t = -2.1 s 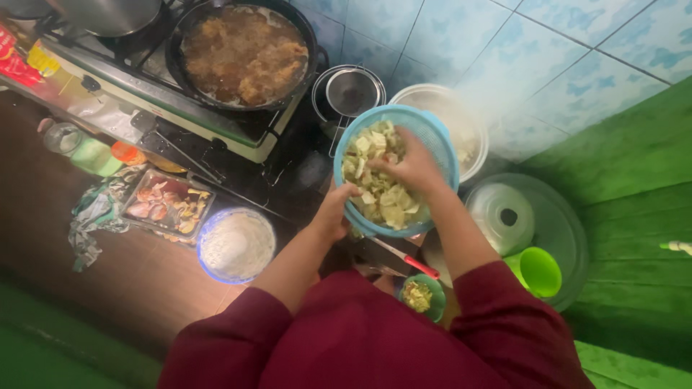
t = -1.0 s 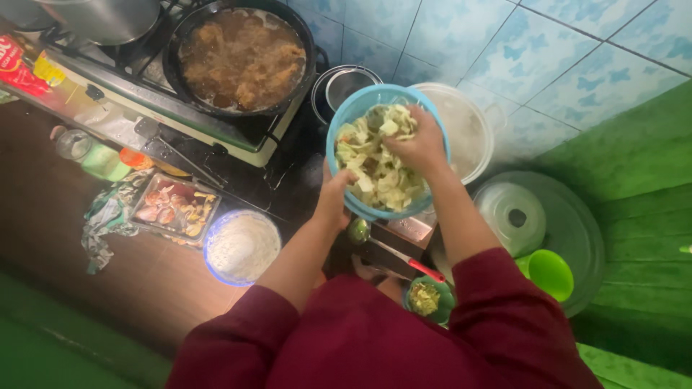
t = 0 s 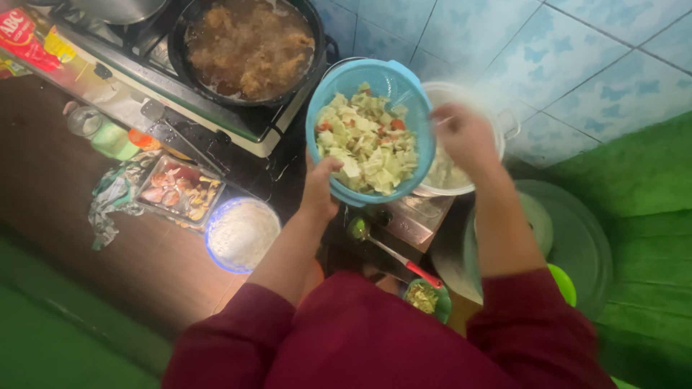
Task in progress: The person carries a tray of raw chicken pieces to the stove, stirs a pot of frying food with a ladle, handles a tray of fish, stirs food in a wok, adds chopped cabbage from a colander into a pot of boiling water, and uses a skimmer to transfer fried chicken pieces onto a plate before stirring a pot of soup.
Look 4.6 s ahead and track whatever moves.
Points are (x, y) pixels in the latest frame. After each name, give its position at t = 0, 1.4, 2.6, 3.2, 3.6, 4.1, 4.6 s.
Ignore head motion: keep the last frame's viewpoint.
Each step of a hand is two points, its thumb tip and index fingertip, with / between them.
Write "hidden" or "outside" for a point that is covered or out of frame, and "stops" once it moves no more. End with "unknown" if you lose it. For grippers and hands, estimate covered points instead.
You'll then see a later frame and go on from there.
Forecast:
blue plastic colander: (370, 131) (387, 111) (460, 103) (479, 94) (478, 98) (477, 72) (492, 71)
chopped cabbage and carrots: (365, 143) (382, 119) (445, 142) (444, 157) stops
left hand: (338, 165)/(324, 132) (358, 136)/(340, 104) (424, 116)/(420, 64) (427, 113)/(469, 86) (452, 126)/(491, 112) (432, 98)/(476, 83) (420, 89)/(468, 58)
right hand: (436, 135)/(433, 123) (437, 99)/(451, 77) (430, 113)/(450, 77) (439, 107)/(451, 85) (427, 120)/(443, 81) (464, 112)/(461, 93) (440, 111)/(447, 86)

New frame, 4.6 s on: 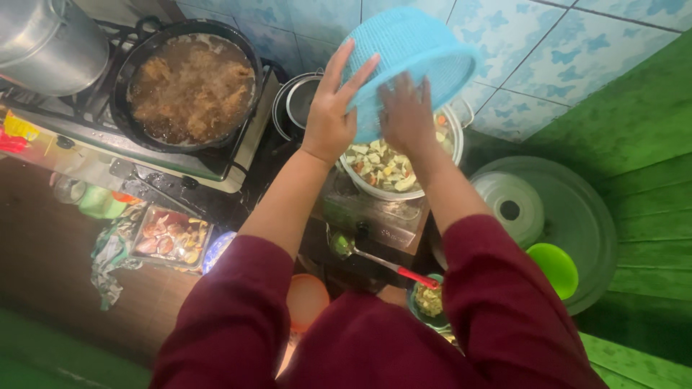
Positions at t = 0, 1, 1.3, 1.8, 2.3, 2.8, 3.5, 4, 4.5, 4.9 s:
blue plastic colander: (409, 70) (422, 80) (425, 81) (409, 95) (372, 74) (362, 85) (455, 311) outside outside outside
left hand: (346, 102)/(378, 64) (353, 107)/(386, 69) (373, 108)/(414, 87) (372, 116)/(412, 101) (346, 106)/(376, 81) (318, 116)/(322, 72) (408, 268)/(417, 252) outside outside outside
right hand: (386, 114)/(385, 88) (390, 115)/(387, 92) (392, 116)/(385, 94) (403, 143)/(394, 131) (402, 128)/(395, 121) (406, 133)/(408, 117) (470, 345)/(493, 341) outside outside outside

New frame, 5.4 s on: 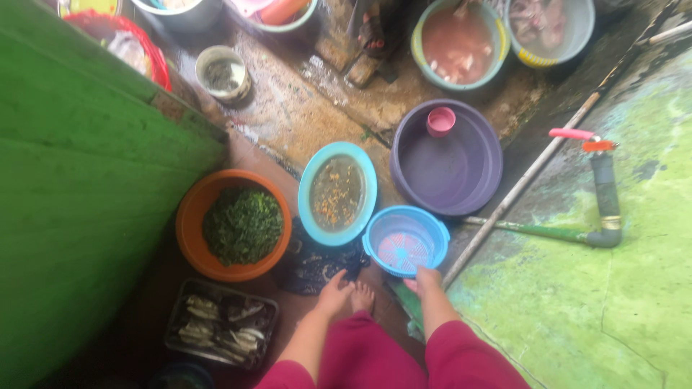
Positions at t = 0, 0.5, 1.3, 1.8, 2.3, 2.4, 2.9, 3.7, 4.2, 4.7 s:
blue plastic colander: (405, 241) (404, 256) hidden hidden hidden hidden hidden hidden hidden hidden
left hand: (359, 278)/(346, 260) (309, 271)/(294, 248) outside outside outside outside outside outside outside outside
right hand: (415, 256)/(413, 258) (342, 279)/(339, 266) (238, 315)/(236, 300) outside outside outside outside outside outside outside

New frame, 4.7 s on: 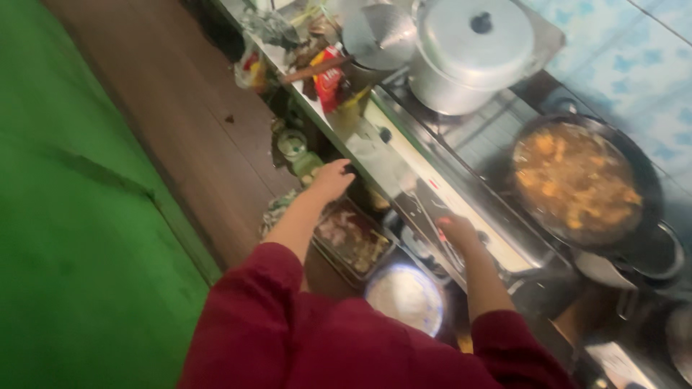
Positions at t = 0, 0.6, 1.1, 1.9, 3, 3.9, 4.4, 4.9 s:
large metal skimmer with wooden handle: (373, 41) (373, 41) (378, 38) outside (631, 112) (637, 125) (634, 109) (625, 106)
slotted spatula with black handle: hidden hidden hidden hidden hidden (646, 268) outside (610, 221)
left hand: (354, 174)/(349, 157) (309, 103)/(309, 77) (330, 100)/(326, 107) (351, 113)/(349, 101) (506, 218)/(495, 209) (506, 223)/(494, 207) (497, 203)/(485, 186) (487, 163)/(479, 145)
right hand: (434, 218)/(435, 221) (338, 139)/(342, 139) (339, 131)/(341, 134) (529, 189)/(534, 188) (645, 303)/(641, 306) (675, 318)/(672, 320) outside (684, 334)/(690, 318)

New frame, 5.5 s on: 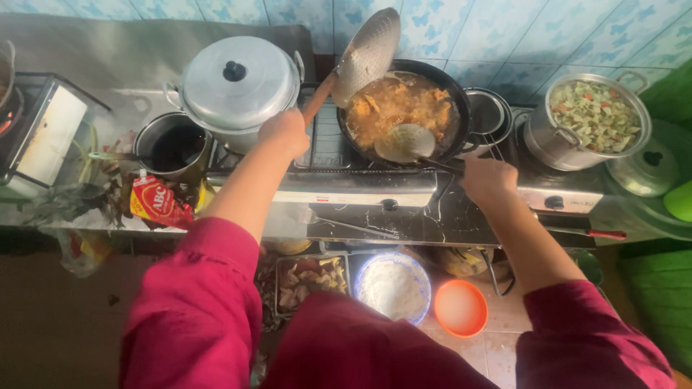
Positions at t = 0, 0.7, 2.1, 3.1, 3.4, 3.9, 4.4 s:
large metal skimmer with wooden handle: (363, 59) (354, 85) (384, 119) (387, 116) (390, 117) (397, 115) (398, 112)
slotted spatula with black handle: (410, 146) (452, 99) (457, 105) (455, 117) (424, 145) (452, 76) (413, 69)
fried chicken pieces: (398, 111) (398, 111) (407, 118) (406, 112) (412, 108) (410, 111) (408, 113)
left hand: (303, 138)/(294, 124) (312, 124)/(306, 128) (365, 185)/(361, 197) (371, 186)/(370, 198) (379, 191)/(378, 204) (384, 196)/(382, 200) (384, 198)/(381, 201)
right hand: (469, 175)/(475, 161) (510, 140)/(512, 137) (527, 164)/(528, 143) (544, 181)/(541, 158) (515, 189)/(513, 167) (503, 131)/(506, 118) (461, 109)/(459, 101)

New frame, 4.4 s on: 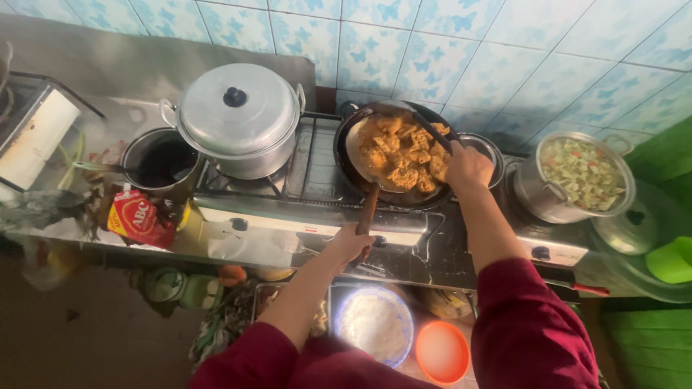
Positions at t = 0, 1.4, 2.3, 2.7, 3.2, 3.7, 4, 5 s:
large metal skimmer with wooden handle: (394, 153) (393, 154) (392, 154) (391, 154) (393, 152) (397, 155) (399, 154) (397, 134)
slotted spatula with black handle: (411, 113) (463, 134) (459, 157) (450, 156) (415, 119) (431, 118) (446, 139) (455, 148)
fried chicken pieces: (403, 153) (402, 151) (398, 149) (394, 147) (395, 146) (397, 151) (400, 150) (402, 127)
left hand: (373, 238)/(370, 240) (397, 244)/(395, 251) (406, 246)/(403, 253) (403, 246)/(402, 251) (396, 244)/(394, 246) (395, 225)/(391, 233) (396, 225)/(391, 234) (381, 215)/(375, 220)
right hand: (456, 157)/(454, 148) (468, 215)/(484, 204) (451, 233)/(459, 226) (457, 231)/(470, 217) (447, 168)/(449, 156) (461, 183)/(468, 165) (468, 210)/(477, 197) (452, 218)/(454, 214)

